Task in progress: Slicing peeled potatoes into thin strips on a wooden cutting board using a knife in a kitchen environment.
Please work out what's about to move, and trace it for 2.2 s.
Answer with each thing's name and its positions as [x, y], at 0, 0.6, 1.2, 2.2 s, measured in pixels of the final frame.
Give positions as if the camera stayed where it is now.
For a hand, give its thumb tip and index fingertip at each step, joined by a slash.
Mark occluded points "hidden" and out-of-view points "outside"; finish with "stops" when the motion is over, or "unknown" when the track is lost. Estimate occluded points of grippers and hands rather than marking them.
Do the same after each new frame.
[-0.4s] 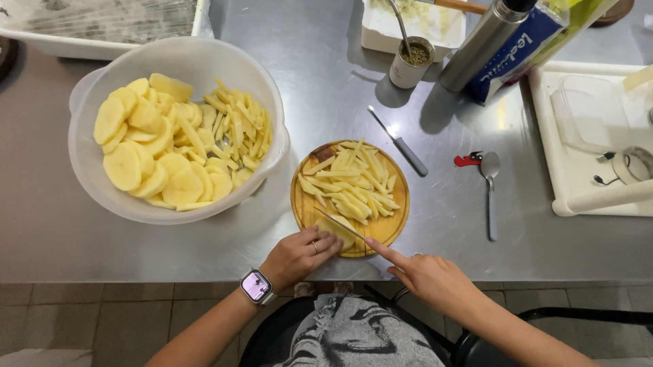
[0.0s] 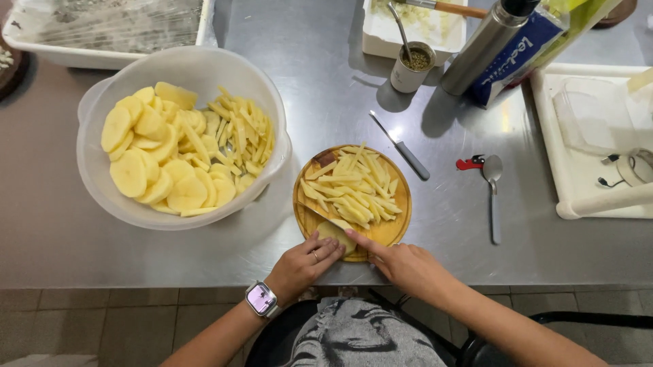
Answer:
kitchen knife with pointed steel blade: [342, 228] [354, 237] [338, 228] [341, 233]
right hand: [372, 262]/[347, 229] [383, 275]/[365, 238] [362, 262]/[345, 231] [367, 265]/[348, 229]

